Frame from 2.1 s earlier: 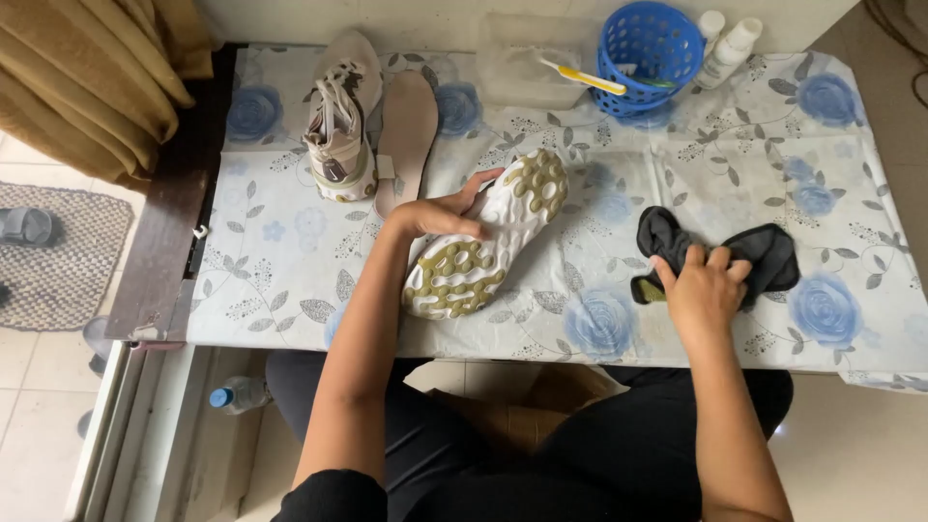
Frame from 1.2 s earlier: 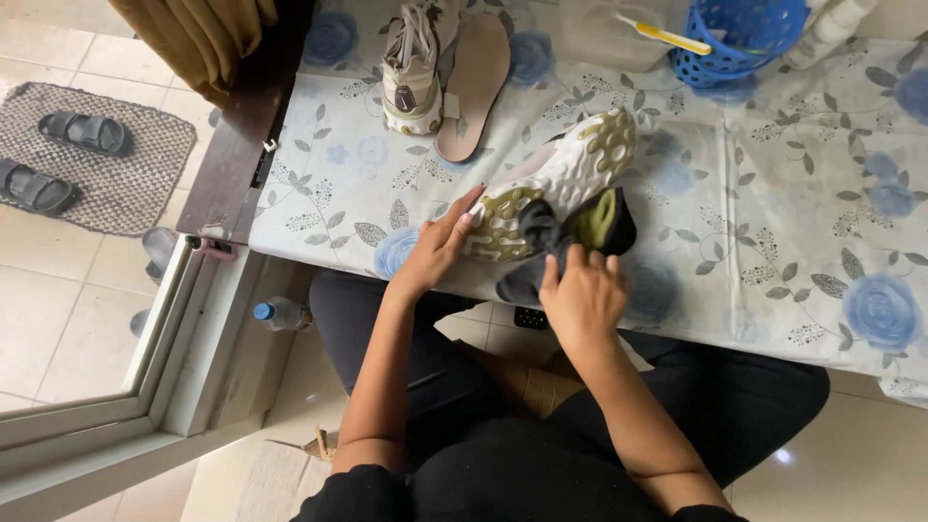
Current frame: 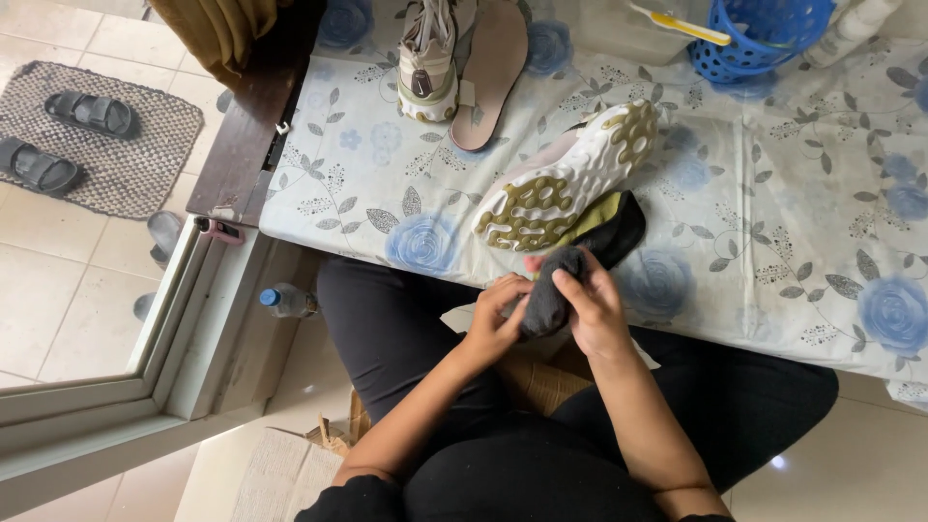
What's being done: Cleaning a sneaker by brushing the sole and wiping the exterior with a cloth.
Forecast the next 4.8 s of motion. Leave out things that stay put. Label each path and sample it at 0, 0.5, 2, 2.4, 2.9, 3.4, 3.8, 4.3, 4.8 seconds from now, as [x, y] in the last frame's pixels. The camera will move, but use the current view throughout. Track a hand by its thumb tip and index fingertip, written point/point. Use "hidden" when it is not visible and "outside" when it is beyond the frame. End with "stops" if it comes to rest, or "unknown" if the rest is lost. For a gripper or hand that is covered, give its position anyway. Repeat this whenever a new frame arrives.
white sneaker with olive-patterned sole: [568, 177] [568, 177] [565, 160] [572, 159] [573, 155] stops
dark gray and green cloth: [580, 258] [569, 242] [575, 233] [581, 230] [583, 232] [585, 226] [587, 238] stops
left hand: [533, 290]/[545, 294] [481, 274]/[501, 255] [503, 191]/[503, 169] [499, 190]/[507, 174] [498, 191]/[506, 171] [505, 193]/[504, 159] stops
right hand: [550, 269]/[546, 262] [513, 244]/[515, 242] [509, 241]/[495, 239] [520, 251]/[501, 249] [522, 242]/[502, 240] [544, 263]/[549, 238] [520, 261]/[515, 256] [528, 261]/[521, 260] [513, 274]/[513, 269]

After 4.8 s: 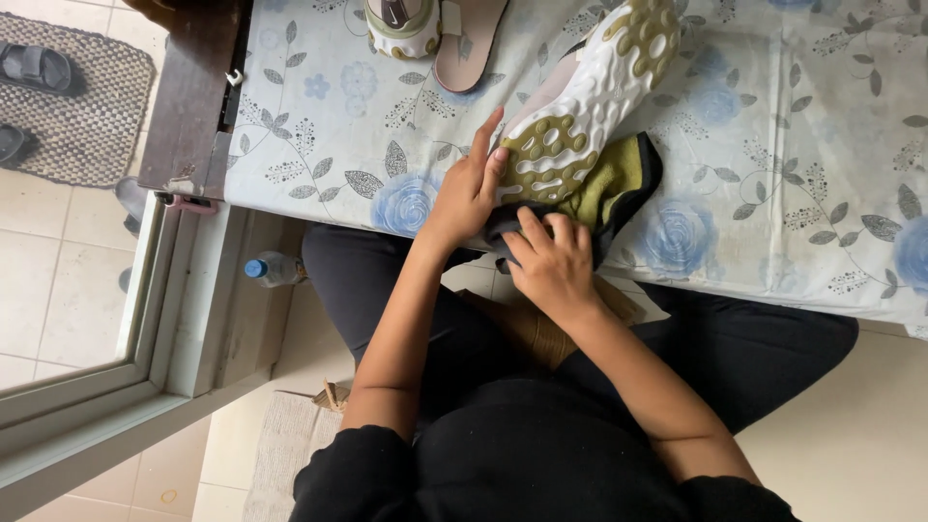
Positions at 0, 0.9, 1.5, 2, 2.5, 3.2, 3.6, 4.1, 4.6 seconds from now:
dark gray and green cloth: [597, 196] [625, 188] [644, 202] [574, 221] [579, 223] [633, 209] [632, 205] [615, 217] [626, 218]
left hand: [504, 152]/[503, 108] [503, 154]/[504, 111] [504, 155]/[516, 117] [505, 157]/[517, 116] [505, 162]/[524, 119] [506, 170]/[520, 129] [511, 169]/[520, 124] [529, 232]/[506, 180] [582, 299]/[563, 290]
right hand: [514, 243]/[513, 238] [570, 202]/[555, 203] [568, 162]/[570, 158] [577, 164]/[575, 166] [599, 169]/[600, 172] [548, 184]/[554, 182] [546, 185]/[553, 186] [703, 183]/[719, 166] [665, 275]/[663, 267]

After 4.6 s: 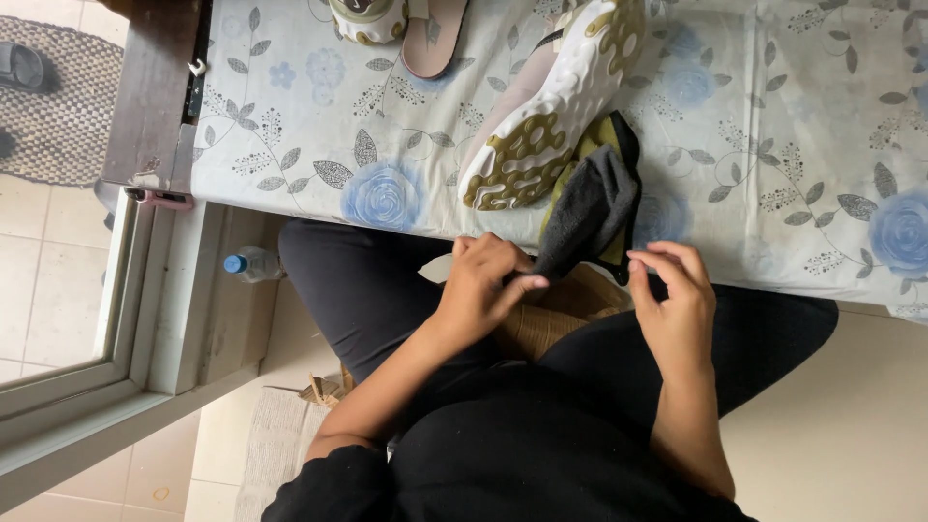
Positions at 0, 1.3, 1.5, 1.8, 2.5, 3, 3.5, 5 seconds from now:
white sneaker with olive-patterned sole: [554, 101] [560, 82] [556, 84] [556, 86] [557, 93] [556, 91] [554, 90] [549, 87]
dark gray and green cloth: [592, 203] [610, 199] [627, 209] [616, 204] [643, 236] [644, 228] [623, 217] [621, 202]
left hand: [547, 285]/[529, 277] [479, 152]/[496, 109] [478, 153]/[497, 112] [479, 156]/[486, 110] [488, 159]/[486, 116] [487, 160]/[483, 117] [484, 155]/[482, 120] [490, 181]/[466, 106]
right hand: [633, 261]/[631, 253] [530, 176]/[520, 159] [563, 163]/[553, 151] [539, 176]/[513, 164] [597, 173]/[579, 157] [590, 153]/[584, 122] [570, 132]/[549, 120] [563, 109]/[539, 91]

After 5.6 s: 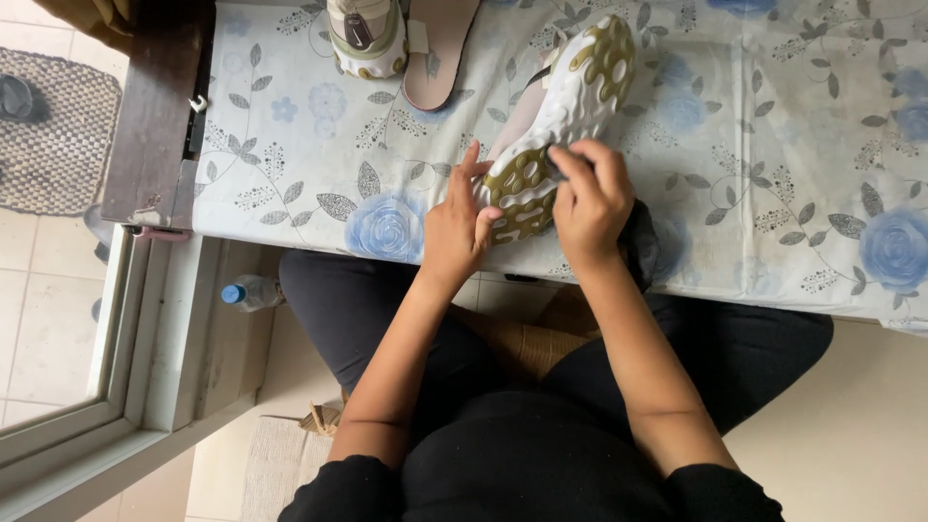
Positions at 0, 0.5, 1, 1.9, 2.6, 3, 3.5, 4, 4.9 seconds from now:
white sneaker with olive-patterned sole: [552, 128] [558, 122] [567, 118] [569, 126] [561, 123] [556, 136] [559, 136] [565, 158] [597, 154]
dark gray and green cloth: [635, 239] [615, 225] [620, 226] [640, 230] [667, 219] [605, 194] [628, 159] [664, 186] [699, 217]
left hand: [501, 215]/[474, 146] [502, 215]/[472, 146] [504, 213]/[475, 144] [511, 211]/[480, 145] [504, 204]/[479, 145] [509, 203]/[482, 145] [508, 203]/[482, 150] [503, 202]/[485, 149] [565, 225]/[552, 161]
right hand: [577, 160]/[550, 149] [521, 188]/[506, 168] [521, 195]/[505, 185] [561, 186]/[556, 174] [565, 161]/[561, 128] [577, 79]/[571, 60] [669, 32]/outside [570, 155]/[557, 119] [639, 141]/[614, 124]

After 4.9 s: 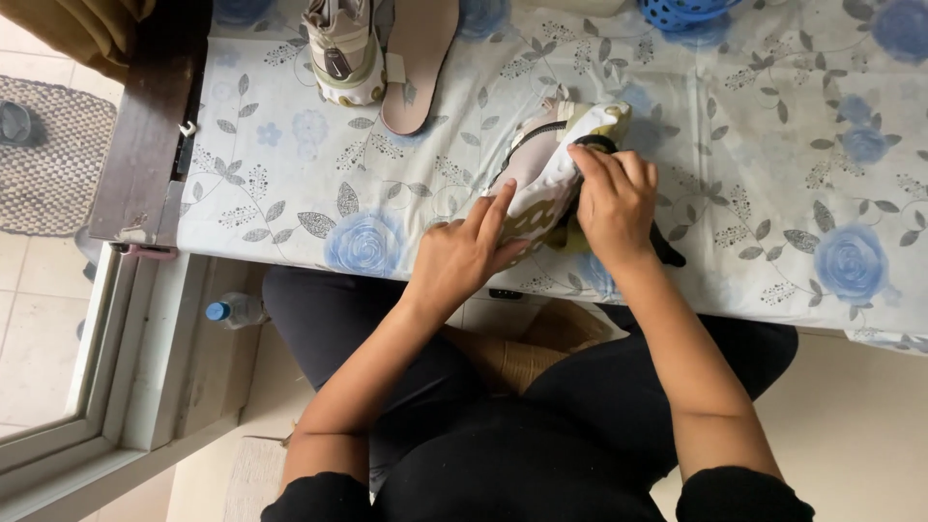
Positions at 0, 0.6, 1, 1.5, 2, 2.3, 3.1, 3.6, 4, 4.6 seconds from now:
white sneaker with olive-patterned sole: [551, 174] [556, 164] [553, 176] [546, 179] [543, 166] [541, 171] [534, 148] [537, 141] stops
dark gray and green cloth: [650, 232] [633, 224] [591, 216] [602, 221] [627, 219] [617, 224] [624, 211] [635, 220] [644, 224] [636, 216]
left hand: [526, 239]/[510, 180] [529, 245]/[513, 185] [527, 241]/[502, 179] [501, 233]/[467, 181] [515, 267]/[514, 180] [518, 259]/[495, 175] [541, 225]/[491, 164] [525, 234]/[491, 159] [529, 234]/[490, 157] [521, 234]/[489, 157]
right hand: [593, 163]/[569, 147] [564, 195]/[551, 176] [620, 177]/[618, 148] [632, 228]/[630, 205] [547, 204]/[538, 194] [576, 259]/[563, 245] [553, 182]/[544, 159] [559, 153]/[555, 141] [563, 172]/[564, 162] [552, 160]/[553, 150]

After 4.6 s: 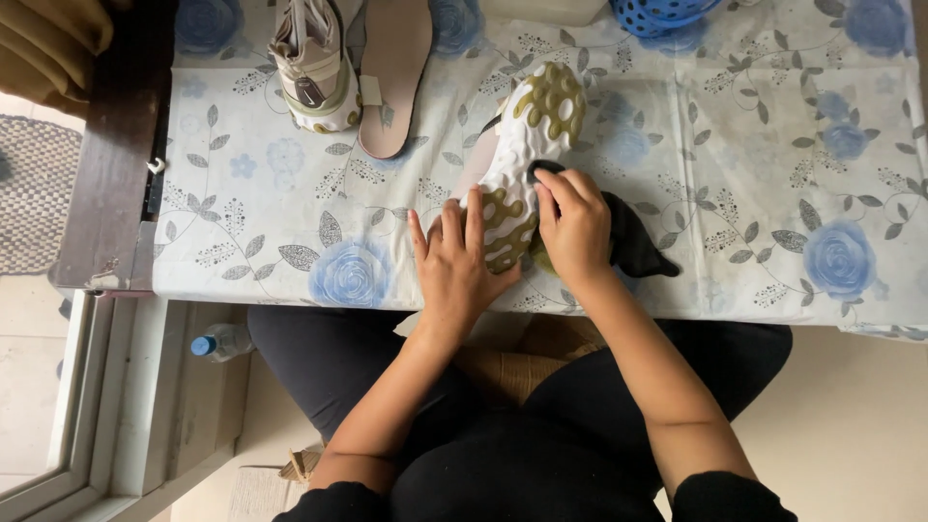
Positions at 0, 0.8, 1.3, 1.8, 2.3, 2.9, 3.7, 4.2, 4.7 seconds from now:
white sneaker with olive-patterned sole: [518, 164] [516, 165] [510, 165] [517, 166] [525, 168] [526, 170] [512, 170] [519, 169] [502, 213]
dark gray and green cloth: [626, 236] [569, 220] [620, 221] [626, 222] [576, 207] [578, 204] [569, 215] [629, 232] [612, 218]
left hand: [510, 258]/[472, 186] [517, 260]/[472, 189] [507, 262]/[470, 189] [511, 262]/[477, 188] [514, 263]/[481, 190] [527, 261]/[482, 193] [518, 254]/[476, 190] [526, 282]/[494, 194] [506, 269]/[393, 275]
right hand: [537, 183]/[537, 172] [551, 62]/[549, 51] [523, 120]/[521, 111] [542, 124]/[545, 117] [579, 54]/[585, 57] [590, 61]/[586, 67] [581, 40]/[571, 32] [549, 191]/[558, 193] [503, 155]/[516, 139]

